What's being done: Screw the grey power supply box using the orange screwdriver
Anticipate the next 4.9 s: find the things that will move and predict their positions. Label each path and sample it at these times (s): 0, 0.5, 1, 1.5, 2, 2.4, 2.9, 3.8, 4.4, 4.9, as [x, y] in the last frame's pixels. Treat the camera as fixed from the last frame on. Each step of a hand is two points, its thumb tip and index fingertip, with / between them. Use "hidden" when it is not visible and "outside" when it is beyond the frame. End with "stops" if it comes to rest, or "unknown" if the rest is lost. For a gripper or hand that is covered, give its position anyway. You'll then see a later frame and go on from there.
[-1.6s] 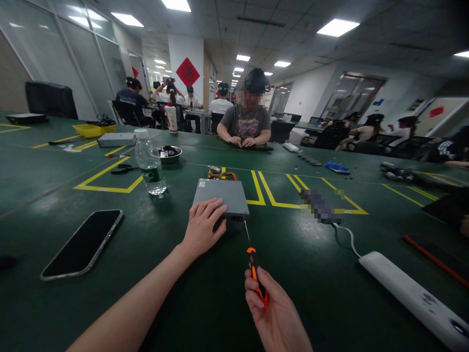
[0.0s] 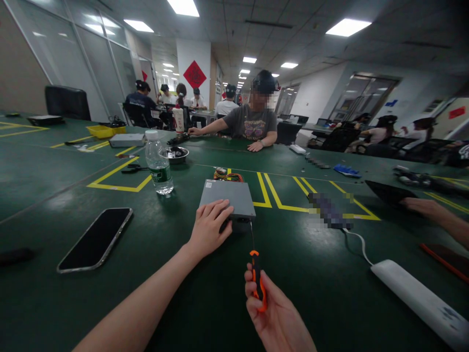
orange and black screwdriver: [256, 267] [260, 267] [261, 267] [262, 267] [261, 266] [254, 269] [246, 266] [241, 265] [238, 261] [236, 262]
left hand: [230, 222]/[234, 210] [229, 224]/[232, 209] [228, 223]/[232, 209] [228, 223]/[232, 210] [229, 222]/[232, 210] [231, 220]/[231, 210] [231, 220]/[231, 210] [232, 227]/[238, 226] [231, 226]/[238, 225] [228, 224]/[237, 209]
right hand: [256, 271]/[252, 268] [263, 273]/[261, 269] [265, 269]/[258, 267] [264, 265]/[258, 265] [263, 263]/[256, 263] [256, 264]/[247, 266] [248, 261]/[240, 263] [243, 261]/[233, 261] [243, 306]/[228, 292] [234, 310]/[228, 295]

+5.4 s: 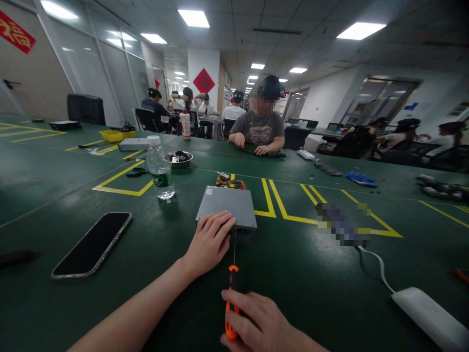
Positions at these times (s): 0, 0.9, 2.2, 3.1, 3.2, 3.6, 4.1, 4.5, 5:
orange and black screwdriver: [233, 282] [237, 280] [238, 282] [238, 282] [238, 283] [238, 283] [236, 282] [252, 283] [244, 285]
right hand: [230, 337]/[224, 320] [234, 337]/[230, 321] [236, 344]/[238, 318] [235, 339]/[236, 318] [235, 347]/[237, 315] [236, 340]/[234, 320] [233, 336]/[232, 313] [259, 315]/[255, 285] [253, 287]/[243, 289]

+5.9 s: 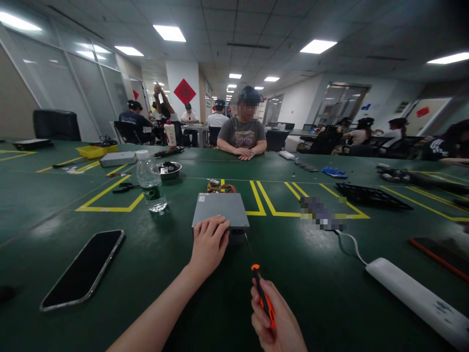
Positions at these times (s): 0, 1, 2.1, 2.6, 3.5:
left hand: [226, 232]/[230, 224] [226, 232]/[230, 225] [225, 233]/[229, 225] [226, 242]/[230, 231] [258, 277]/[261, 291]
right hand: [262, 277]/[255, 284] [257, 275]/[250, 278] [254, 274]/[247, 276] [251, 269]/[247, 273] [256, 260]/[252, 262]

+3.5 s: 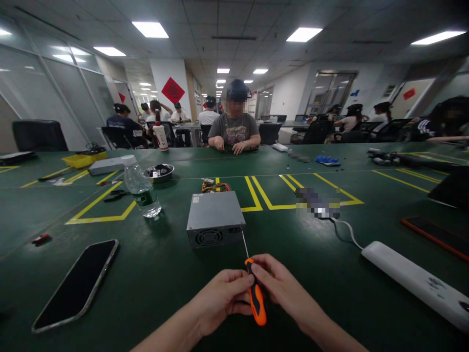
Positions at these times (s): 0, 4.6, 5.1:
orange and black screwdriver: [252, 277] [233, 282] [233, 281]
left hand: [255, 275]/[259, 288] [236, 267]/[242, 287] [236, 267]/[241, 289]

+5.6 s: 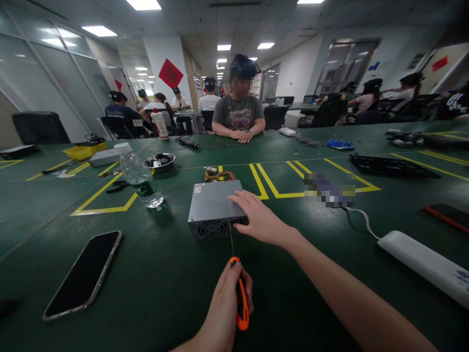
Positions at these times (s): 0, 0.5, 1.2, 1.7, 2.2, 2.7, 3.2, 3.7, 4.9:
left hand: [239, 259]/[246, 279] [240, 260]/[247, 281] [239, 260]/[245, 280] [235, 259]/[243, 278] [233, 258]/[247, 269] [235, 257]/[244, 270] [241, 261]/[245, 269] [241, 260]/[247, 268] [242, 260]/[250, 269]

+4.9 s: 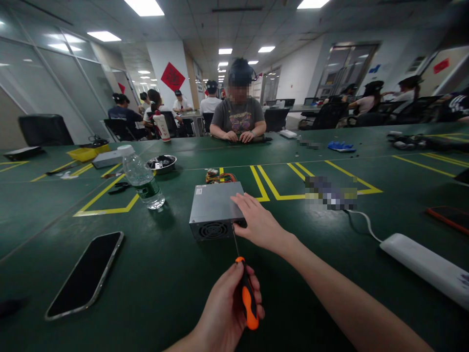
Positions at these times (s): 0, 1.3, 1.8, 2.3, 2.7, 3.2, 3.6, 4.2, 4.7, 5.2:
orange and black screwdriver: [244, 274] [235, 274] [235, 274] [243, 273] [249, 271] [248, 267] [245, 273] [249, 275] [244, 274] [248, 273]
left hand: [242, 262]/[250, 271] [231, 262]/[245, 278] [230, 263]/[245, 282] [243, 260]/[247, 273] [249, 261]/[248, 273] [226, 232]/[230, 222] [226, 228]/[227, 209] stops
right hand: [236, 224]/[232, 198] [236, 225]/[232, 198] [236, 225]/[232, 198] [249, 231]/[246, 209] [256, 305]/[250, 277] [254, 292]/[245, 268] [251, 303]/[243, 272] [248, 277]/[247, 271] [246, 268]/[241, 273] [252, 267]/[241, 270]

